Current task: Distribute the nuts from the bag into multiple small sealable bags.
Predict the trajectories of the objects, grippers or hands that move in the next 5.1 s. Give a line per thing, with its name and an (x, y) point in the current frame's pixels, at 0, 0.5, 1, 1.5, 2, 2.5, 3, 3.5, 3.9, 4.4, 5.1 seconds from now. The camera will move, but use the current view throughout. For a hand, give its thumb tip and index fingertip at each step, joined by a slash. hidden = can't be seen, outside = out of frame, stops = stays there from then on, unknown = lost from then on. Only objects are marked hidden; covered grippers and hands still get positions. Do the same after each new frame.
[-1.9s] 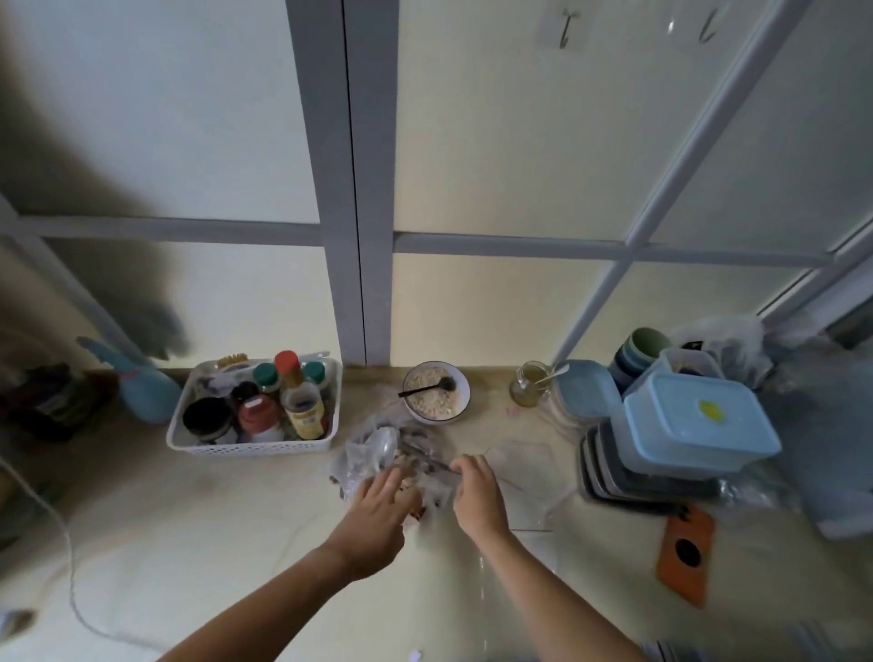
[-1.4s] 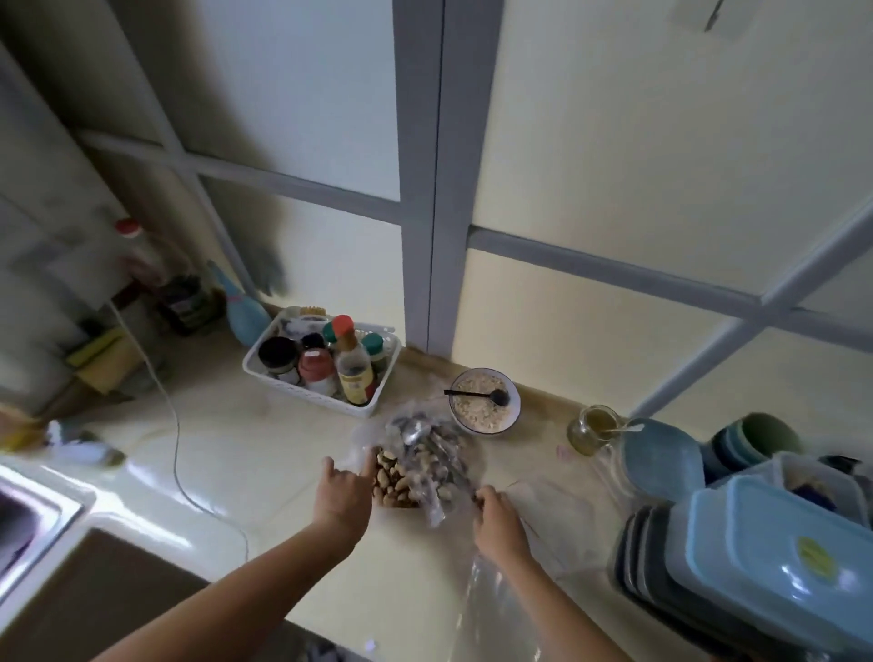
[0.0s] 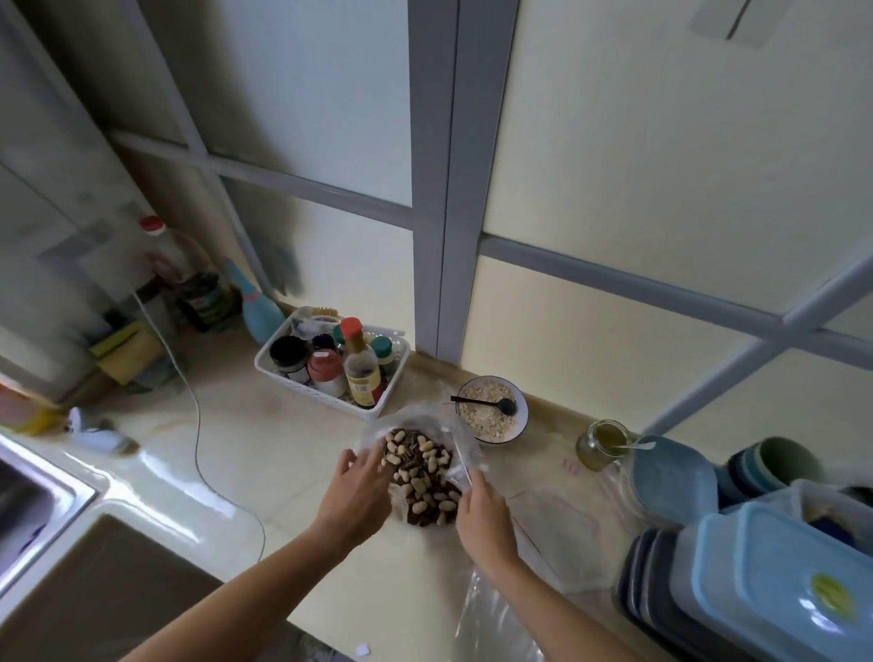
long metal spoon: (462, 464) (450, 479) (440, 502) stops
small clear zip bag with red seal: (552, 536) (552, 536) (552, 536) (542, 539) (532, 525) (531, 496) (425, 491) (397, 494) (407, 517) (403, 535) (415, 507)
left hand: (382, 501)/(388, 475) (352, 517)/(343, 484) (399, 530)/(407, 481) (434, 520)/(436, 507) (446, 555)/(455, 556) (437, 545)/(450, 545) (413, 492)/(412, 493) (401, 492)/(388, 508) (401, 500)/(396, 514) (393, 515)/(390, 536) (415, 505)/(397, 511)
right hand: (469, 488)/(464, 473) (477, 501)/(469, 478) (516, 545)/(519, 530) (523, 503)/(551, 499) (520, 534)/(557, 518) (548, 502)/(541, 518) (439, 504)/(442, 495) (393, 510)/(399, 515) (408, 506)/(408, 517) (413, 497)/(415, 512) (417, 522)/(410, 515)

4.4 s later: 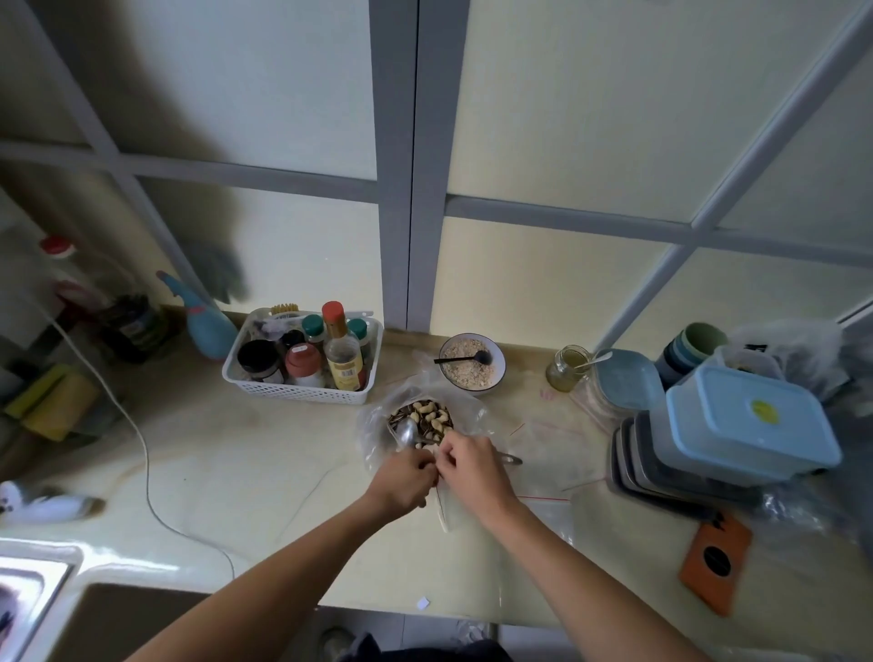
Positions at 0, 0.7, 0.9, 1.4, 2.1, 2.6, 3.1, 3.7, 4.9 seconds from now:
small clear zip bag with red seal: (439, 485) (444, 458) (451, 451) (473, 438) (467, 441) (468, 445) (479, 464) (448, 443) (433, 448)
left hand: (427, 470)/(432, 487) (442, 456)/(427, 466) (443, 451)/(433, 461) (454, 450)/(435, 445) (468, 437)/(448, 422) (488, 466)/(457, 410) (517, 483)/(490, 430) (466, 471)/(453, 437) (448, 455)/(427, 452)
right hand: (441, 448)/(447, 460) (447, 471)/(439, 467) (460, 460)/(443, 463) (490, 446)/(488, 436) (476, 450)/(447, 430) (476, 440)/(468, 453) (497, 491)/(486, 497) (461, 452)/(432, 427) (494, 474)/(477, 447)

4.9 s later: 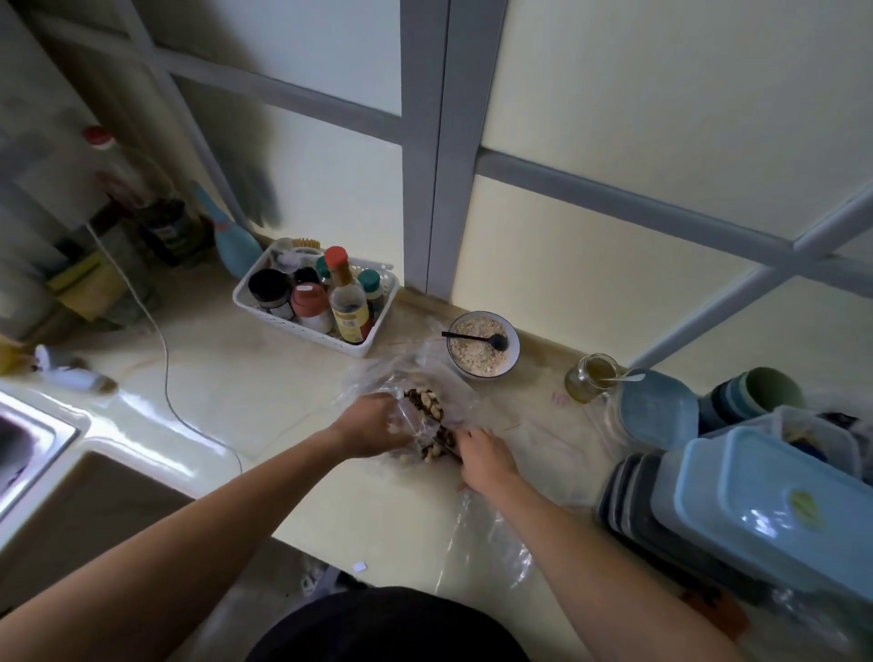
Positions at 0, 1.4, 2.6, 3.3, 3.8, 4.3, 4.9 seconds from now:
long metal spoon: (445, 442) (452, 387) (445, 422) (459, 406) (414, 424) (438, 396) (439, 413)
small clear zip bag with red seal: (400, 426) (388, 409) (373, 422) (403, 431) (381, 421) (385, 407) (371, 418)
left hand: (418, 436)/(400, 426) (377, 424)/(391, 424) (368, 430)/(397, 425) (410, 433)/(398, 402) (401, 422)/(399, 412) (406, 409)/(378, 379) (359, 428)/(372, 424)
right hand: (469, 466)/(461, 434) (463, 378)/(459, 377) (466, 419)/(448, 418) (479, 389)/(458, 402) (414, 424)/(402, 410) (467, 398)/(449, 392) (459, 407)/(447, 413)

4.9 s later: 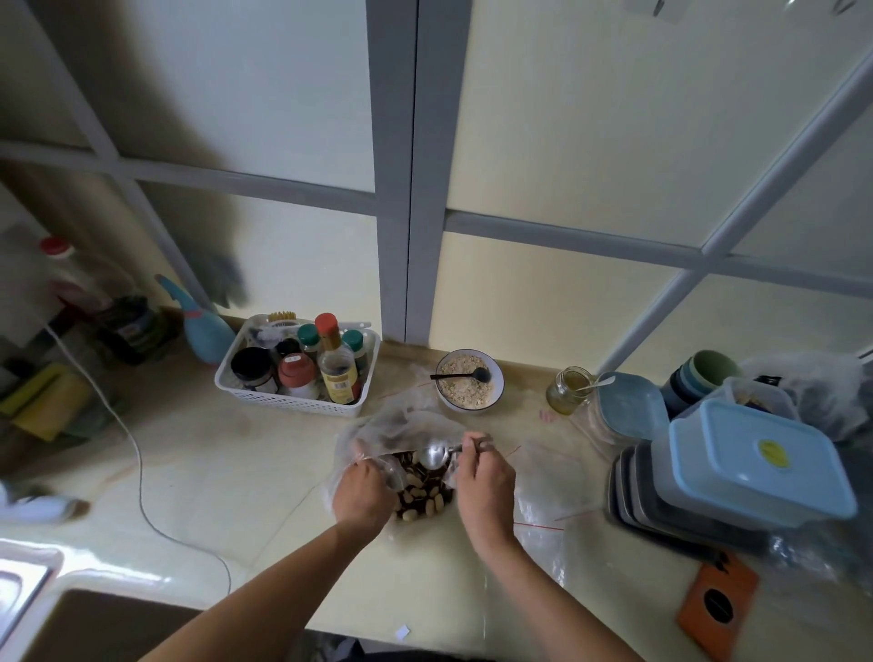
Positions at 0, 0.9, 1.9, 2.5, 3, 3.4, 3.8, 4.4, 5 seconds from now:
long metal spoon: (457, 449) (445, 463) (440, 436) (450, 424) (455, 425) (462, 420) (442, 468) (443, 445) (430, 457)
small clear zip bag with red seal: (385, 472) (385, 482) (404, 457) (395, 450) (396, 454) (396, 455) (391, 462) stops
left hand: (376, 485)/(386, 478) (378, 493)/(388, 488) (425, 462)/(416, 451) (420, 451)/(390, 428) (423, 455)/(386, 429) (422, 460)/(393, 433) (395, 473)/(383, 463) (402, 464)/(386, 436) (399, 472)/(370, 433)
right hand: (474, 439)/(463, 447) (459, 458)/(442, 461) (449, 434)/(435, 437) (467, 425)/(452, 427) (479, 424)/(459, 425) (486, 419)/(468, 418) (453, 447)/(459, 470) (448, 435)/(447, 446) (446, 451)/(434, 446)

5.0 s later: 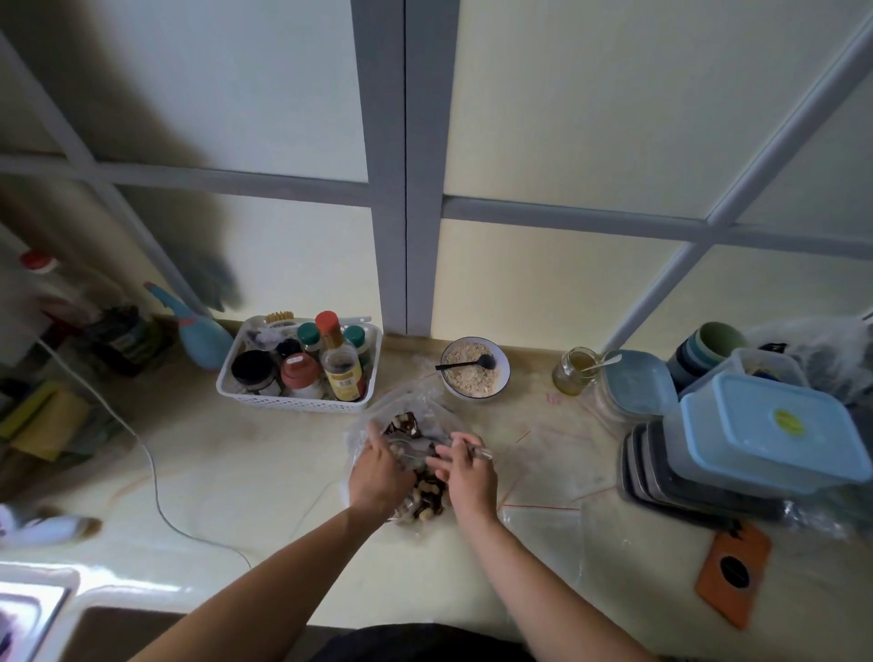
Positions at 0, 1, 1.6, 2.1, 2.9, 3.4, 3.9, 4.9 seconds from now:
long metal spoon: (443, 449) (438, 454) (462, 433) (432, 455) (465, 435) (477, 433) (466, 434) (476, 423)
small clear zip bag with red seal: (402, 460) (408, 453) (406, 457) (390, 442) (398, 458) (400, 464) (407, 456) (405, 440)
left hand: (413, 467)/(381, 429) (427, 459)/(408, 445) (399, 472)/(415, 456) (391, 443)/(370, 412) (389, 470)/(399, 450) (403, 463)/(401, 440) (418, 458)/(407, 418) (418, 445)/(409, 428)
right hand: (459, 442)/(447, 438) (440, 460)/(429, 455) (471, 423)/(461, 423) (438, 452)/(434, 458) (487, 432)/(471, 431) (501, 427)/(481, 430) (483, 427)/(467, 432) (494, 426)/(482, 422)

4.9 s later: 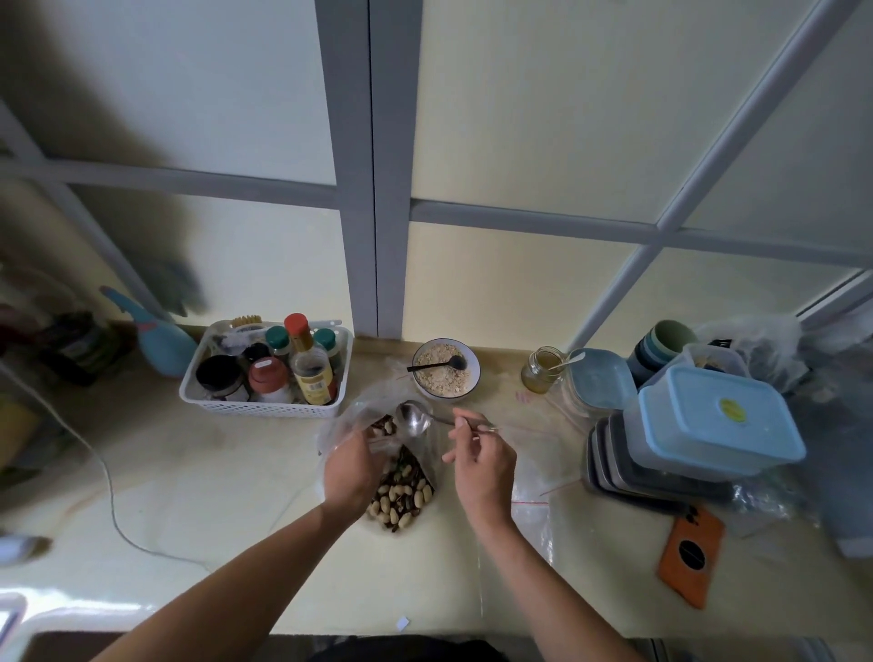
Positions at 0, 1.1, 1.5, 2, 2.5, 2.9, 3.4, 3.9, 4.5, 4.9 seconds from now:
long metal spoon: (447, 422) (432, 448) stops
small clear zip bag with red seal: (378, 442) (390, 461) (385, 459) (290, 463) (254, 451) (268, 411) (268, 422) stops
small clear zip bag with red seal: (517, 549) (517, 549) (517, 549) (517, 549) (517, 549) (517, 549) (515, 552) (507, 534) (440, 496) (449, 501)
left hand: (390, 446)/(381, 429) (403, 457)/(396, 458) (395, 456)/(391, 454) (281, 436)/(277, 443) (260, 426)/(258, 422) (265, 416)/(251, 377) (406, 494)/(412, 489) (470, 511)/(457, 473) (430, 500)/(439, 502) (436, 483)/(439, 485)
right hand: (464, 423)/(452, 420) (432, 453)/(435, 474) (418, 433)/(400, 448) (347, 499)/(340, 505) (360, 505)/(351, 503) (376, 501)/(366, 499) (497, 514)/(499, 511) (515, 518)/(525, 524) (445, 482)/(448, 467) (440, 471)/(440, 477)

